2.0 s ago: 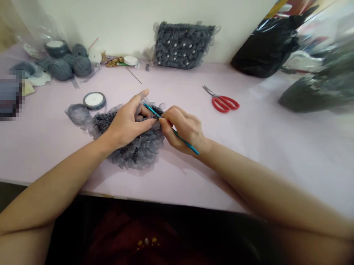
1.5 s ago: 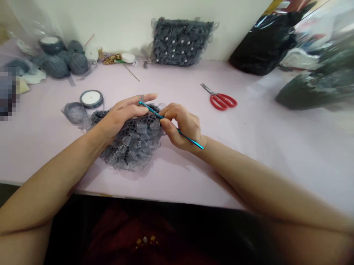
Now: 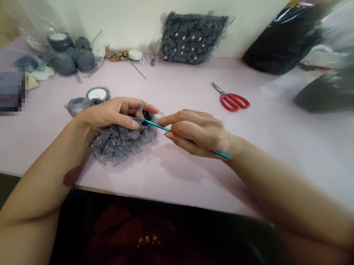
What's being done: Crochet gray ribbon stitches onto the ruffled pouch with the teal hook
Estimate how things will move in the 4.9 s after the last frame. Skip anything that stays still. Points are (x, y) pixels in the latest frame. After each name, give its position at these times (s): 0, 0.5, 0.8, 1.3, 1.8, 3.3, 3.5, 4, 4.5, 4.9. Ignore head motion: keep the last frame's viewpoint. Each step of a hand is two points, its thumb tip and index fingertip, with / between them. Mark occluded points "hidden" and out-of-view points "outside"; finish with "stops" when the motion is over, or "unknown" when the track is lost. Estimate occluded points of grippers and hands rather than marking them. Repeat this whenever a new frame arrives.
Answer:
teal crochet hook: (186, 138) (188, 133) (187, 129) (178, 130) (178, 122) (184, 122) (184, 124) (182, 131) (191, 136) (185, 139)
gray ruffled crochet pouch: (123, 136) (123, 137) (123, 136) (127, 137) (133, 135) (138, 131) (138, 133) (133, 135) (130, 133) (129, 133)
left hand: (141, 129)/(155, 113) (141, 127)/(154, 122) (143, 129)/(158, 119) (155, 131)/(163, 120) (166, 118)/(160, 115) (153, 88)/(147, 75) (155, 86)/(155, 93) (160, 133)/(167, 112) (155, 126)/(161, 106) (146, 127)/(162, 101)
right hand: (165, 135)/(170, 141) (166, 130)/(167, 135) (165, 126)/(163, 129) (163, 121)/(169, 130) (165, 108)/(170, 119) (178, 110)/(166, 122) (177, 112)/(165, 121) (175, 121)/(161, 126) (173, 124)/(158, 129) (165, 133)/(156, 135)

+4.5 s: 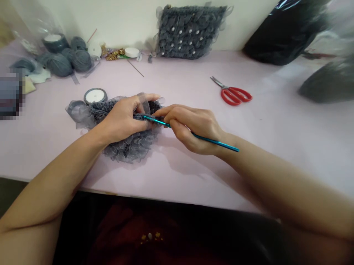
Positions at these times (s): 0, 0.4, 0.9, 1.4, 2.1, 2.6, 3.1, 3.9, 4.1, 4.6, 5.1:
teal crochet hook: (191, 133) (184, 137) (189, 140) (177, 142) (170, 127) (189, 131) (183, 128) (170, 121) (174, 127) (179, 130) (172, 125)
gray ruffled crochet pouch: (128, 132) (128, 133) (127, 133) (125, 128) (139, 134) (131, 131) (134, 134) (135, 133) (132, 135) (131, 134) (134, 137)
left hand: (153, 124)/(159, 104) (145, 126)/(160, 99) (145, 122)/(158, 98) (142, 118)/(156, 91) (165, 121)/(158, 97) (154, 125)/(162, 112) (159, 132)/(168, 113) (161, 119)/(151, 90) (157, 129)/(164, 102) (151, 130)/(162, 104) (159, 125)/(161, 105)
right hand: (172, 122)/(157, 127) (164, 131)/(155, 134) (172, 127)/(159, 130) (163, 126)/(157, 129) (157, 124)/(161, 125) (167, 124)/(158, 125) (166, 115)/(163, 124) (159, 116)/(162, 120) (161, 124)/(166, 127) (162, 125)/(171, 130) (160, 120)/(164, 123)

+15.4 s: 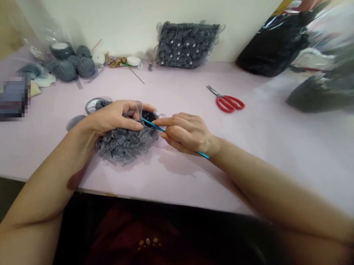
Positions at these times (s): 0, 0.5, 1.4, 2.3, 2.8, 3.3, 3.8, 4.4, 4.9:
teal crochet hook: (175, 138) (179, 133) (184, 122) (182, 123) (181, 125) (182, 132) (187, 142) (180, 146) (166, 128)
gray ruffled crochet pouch: (126, 136) (124, 136) (138, 132) (139, 131) (140, 133) (137, 136) (136, 133) (133, 128) (144, 133)
left hand: (146, 128)/(153, 114) (140, 129)/(147, 121) (159, 115)/(158, 110) (151, 95)/(143, 79) (152, 86)/(153, 108) (160, 135)/(165, 111) (148, 125)/(158, 108) (148, 123)/(162, 106) (156, 120)/(154, 95)
right hand: (159, 134)/(167, 139) (162, 129)/(161, 133) (173, 109)/(173, 121) (175, 113)/(169, 122) (175, 115)/(167, 122) (172, 125)/(163, 127) (169, 129)/(164, 137) (163, 128)/(161, 135) (156, 123)/(157, 124)

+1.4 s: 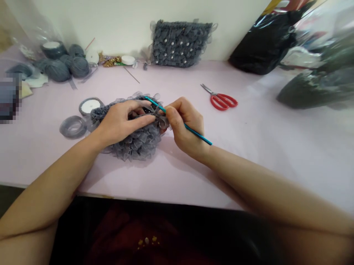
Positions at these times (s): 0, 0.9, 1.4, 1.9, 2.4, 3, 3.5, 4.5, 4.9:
teal crochet hook: (178, 121) (176, 122) (175, 123) (176, 130) (181, 141) (175, 144) (160, 127) (174, 132) (171, 124)
gray ruffled crochet pouch: (133, 132) (134, 131) (134, 133) (132, 136) (131, 133) (128, 128) (139, 132) (135, 139) (132, 130)
left hand: (153, 114)/(153, 109) (145, 94)/(137, 78) (145, 85)/(148, 107) (155, 134)/(159, 110) (143, 125)/(152, 107) (143, 122)/(157, 104) (151, 119)/(149, 94) (156, 136)/(162, 122) (155, 127)/(141, 88)
right hand: (166, 108)/(167, 120) (168, 112)/(163, 120) (169, 114)/(161, 121) (166, 124)/(157, 126) (163, 128)/(159, 136) (157, 127)/(156, 134) (151, 122)/(151, 123) (159, 122)/(156, 131) (157, 110)/(163, 124)

